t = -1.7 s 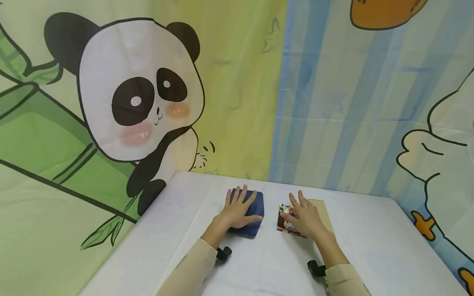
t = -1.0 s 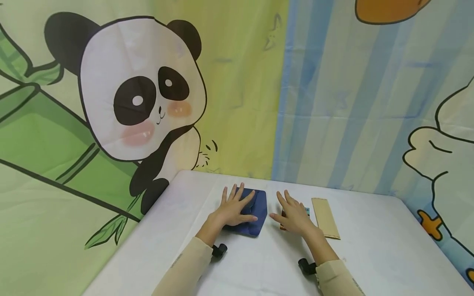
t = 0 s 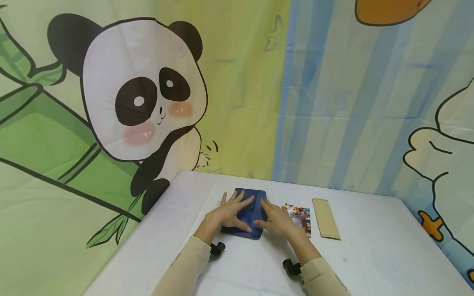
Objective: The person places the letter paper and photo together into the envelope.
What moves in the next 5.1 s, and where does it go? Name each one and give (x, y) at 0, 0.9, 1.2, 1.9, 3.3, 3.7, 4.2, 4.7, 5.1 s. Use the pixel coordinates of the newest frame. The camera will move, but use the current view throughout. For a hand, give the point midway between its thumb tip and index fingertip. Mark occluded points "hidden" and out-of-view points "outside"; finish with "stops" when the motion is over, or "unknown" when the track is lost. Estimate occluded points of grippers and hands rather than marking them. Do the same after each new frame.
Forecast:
colorful cat photo: (297, 220) (297, 220) (297, 220) (297, 220) (297, 220) (296, 221) (295, 219) (285, 202) (284, 198)
left hand: (250, 214) (254, 225) stops
right hand: (256, 212) (256, 223) (257, 224) (262, 219) (288, 216) (290, 214) (293, 210) (287, 199) (287, 195)

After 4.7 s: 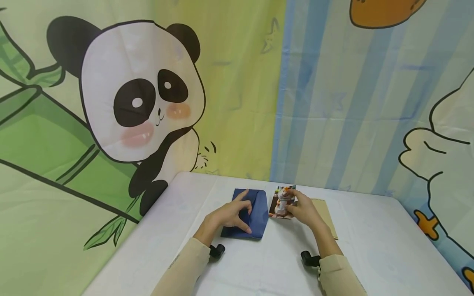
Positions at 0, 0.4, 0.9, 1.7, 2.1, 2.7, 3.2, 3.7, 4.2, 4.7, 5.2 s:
colorful cat photo: (283, 202) (282, 198) (280, 193) (263, 207) (262, 207) (262, 207) (259, 209) stops
right hand: (284, 199) (284, 196) (281, 190) (267, 204) (265, 201) (262, 201) (259, 202) (258, 202) (257, 204) (257, 206) (253, 208)

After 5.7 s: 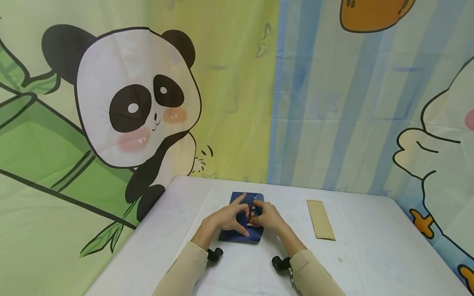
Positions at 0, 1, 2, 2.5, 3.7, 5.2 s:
folded tan letter paper: (321, 220) (321, 220) (321, 220) (321, 220) (317, 220) (302, 209)
right hand: (250, 212) (249, 215) (272, 206) (284, 203) (308, 208) (304, 203)

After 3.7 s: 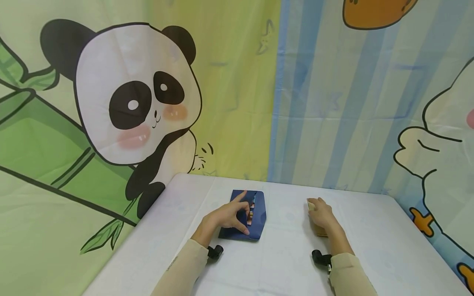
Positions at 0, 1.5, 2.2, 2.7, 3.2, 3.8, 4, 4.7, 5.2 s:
folded tan letter paper: (318, 218) (302, 207) (283, 200) (277, 202) (270, 205) (265, 207) (264, 207) (259, 211) (257, 215)
right hand: (308, 206) (304, 201) (287, 195) (281, 196) (275, 198) (269, 200) (268, 200) (263, 204) (259, 207)

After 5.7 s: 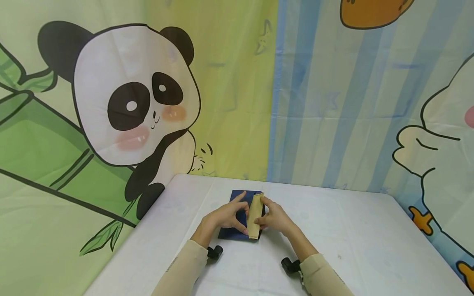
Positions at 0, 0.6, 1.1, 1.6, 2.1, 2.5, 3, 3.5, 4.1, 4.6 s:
right hand: (256, 210) (254, 210) (251, 212) (249, 211) (249, 214) (247, 218) (246, 217) (246, 220) (249, 213) (251, 210)

